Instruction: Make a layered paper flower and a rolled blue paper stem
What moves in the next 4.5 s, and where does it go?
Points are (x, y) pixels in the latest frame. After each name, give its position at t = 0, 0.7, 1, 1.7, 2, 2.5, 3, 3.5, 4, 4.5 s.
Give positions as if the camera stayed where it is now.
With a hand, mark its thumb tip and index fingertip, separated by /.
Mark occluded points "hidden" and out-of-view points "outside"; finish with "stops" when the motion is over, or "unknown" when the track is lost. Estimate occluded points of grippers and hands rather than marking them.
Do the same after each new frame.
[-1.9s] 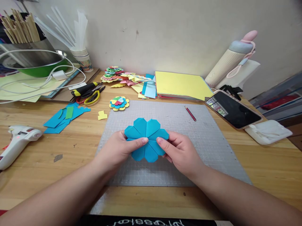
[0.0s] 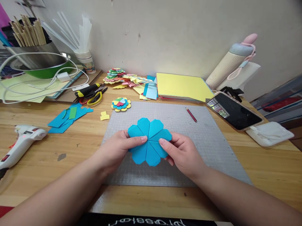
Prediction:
blue paper flower: (149, 141) (148, 138) (150, 149) (156, 134) (155, 134) (154, 133) (155, 134) (155, 134) (154, 134) (152, 136)
white hot glue gun: (23, 141) (23, 141) (23, 141) (23, 141) (23, 141) (23, 141) (23, 141) (23, 141) (53, 139) (80, 138)
left hand: (149, 137)/(152, 141) (150, 139)/(145, 141) (141, 147)/(153, 143) (136, 142)/(153, 137) (148, 139)/(141, 144) (108, 120)/(102, 119) (104, 118)/(100, 120) (101, 113)/(97, 118) unknown
right hand: (159, 139)/(163, 151) (160, 140)/(162, 150) (175, 122)/(161, 142) (163, 129)/(152, 124) (161, 129)/(151, 125) (162, 127)/(153, 123) (162, 128)/(154, 123) (162, 128)/(154, 124) (163, 126)/(153, 123) (162, 127)/(151, 125)

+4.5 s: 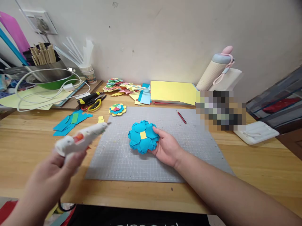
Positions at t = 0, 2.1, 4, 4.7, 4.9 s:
blue paper flower: (143, 136) (145, 137) (141, 144) stops
white hot glue gun: (80, 140) (93, 158) (91, 177) (111, 166) (110, 166)
left hand: (89, 155)/(91, 152) (93, 161)/(84, 187) (92, 187)/(98, 170) (116, 171)/(106, 183) (115, 170)/(111, 176)
right hand: (151, 128)/(142, 127) (152, 127)/(144, 127) (149, 130)/(143, 136) (151, 130)/(151, 139) (151, 130)/(148, 138)

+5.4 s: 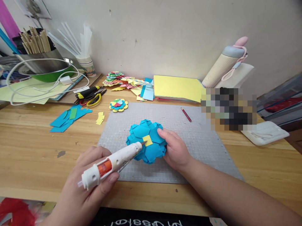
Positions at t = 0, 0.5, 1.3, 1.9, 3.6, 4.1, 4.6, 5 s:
white hot glue gun: (111, 164) (110, 164) (109, 169) (107, 166) hidden hidden (53, 146) (53, 146)
right hand: (157, 129)/(152, 136) (158, 129)/(154, 138) (158, 128)/(158, 140) (157, 128)/(155, 139) (159, 125)/(155, 131) stops

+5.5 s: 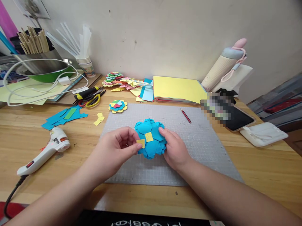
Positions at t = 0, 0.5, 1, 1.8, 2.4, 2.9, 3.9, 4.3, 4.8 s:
blue paper flower: (150, 138) (149, 138) (147, 141) (147, 142) (146, 142) (145, 144) (150, 142) stops
small yellow paper square: (141, 144) (146, 143) (147, 141) (146, 142) (145, 143) (145, 144) (147, 138) stops
left hand: (146, 143)/(142, 146) (145, 142)/(141, 146) (145, 139)/(138, 144) (145, 138)/(136, 142) (148, 139)/(141, 126) (148, 141)/(142, 127) (141, 152)/(150, 142) (142, 155)/(150, 143) (144, 157)/(149, 142)
right hand: (159, 127)/(155, 134) (158, 128)/(158, 138) (157, 129)/(149, 133) (157, 130)/(149, 135) (156, 131)/(150, 140) (156, 133)/(146, 135) (156, 128)/(151, 132) stops

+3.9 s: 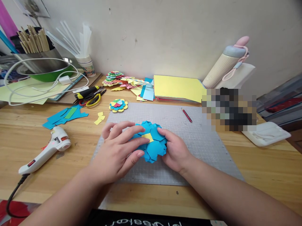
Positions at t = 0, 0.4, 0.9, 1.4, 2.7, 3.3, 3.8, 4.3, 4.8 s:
blue paper flower: (150, 141) (149, 142) (149, 140) (146, 141) (143, 143) (144, 138) (155, 127) (154, 128) (150, 132)
small yellow paper square: (148, 137) (148, 139) (148, 138) (145, 141) (142, 143) (144, 141) (156, 125) (154, 127) (150, 131)
left hand: (141, 151)/(151, 141) (142, 154)/(150, 143) (144, 156)/(149, 142) (140, 138)/(134, 124) (147, 145)/(143, 142) (147, 148)/(140, 123) (140, 140)/(130, 130) (98, 118)/(102, 123) (103, 112)/(99, 112)
right hand: (157, 127)/(152, 131) (156, 128)/(151, 130) (158, 127)/(152, 131) (156, 130)/(149, 135) (152, 136)/(145, 132) (155, 134)/(148, 127) (165, 122)/(161, 121) (162, 122)/(159, 123) (158, 125)/(155, 126)

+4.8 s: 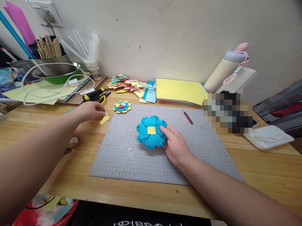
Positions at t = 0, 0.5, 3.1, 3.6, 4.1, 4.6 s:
blue paper flower: (151, 132) (151, 133) (146, 139) stops
white hot glue gun: (71, 143) (71, 143) hidden (121, 162) (119, 161) (125, 163)
small yellow paper square: (151, 131) (151, 131) (145, 139) stops
small yellow paper square: (102, 113) (101, 112) (113, 145) stops
right hand: (159, 125)/(157, 126) (158, 125)/(155, 125) (155, 129)/(149, 130) stops

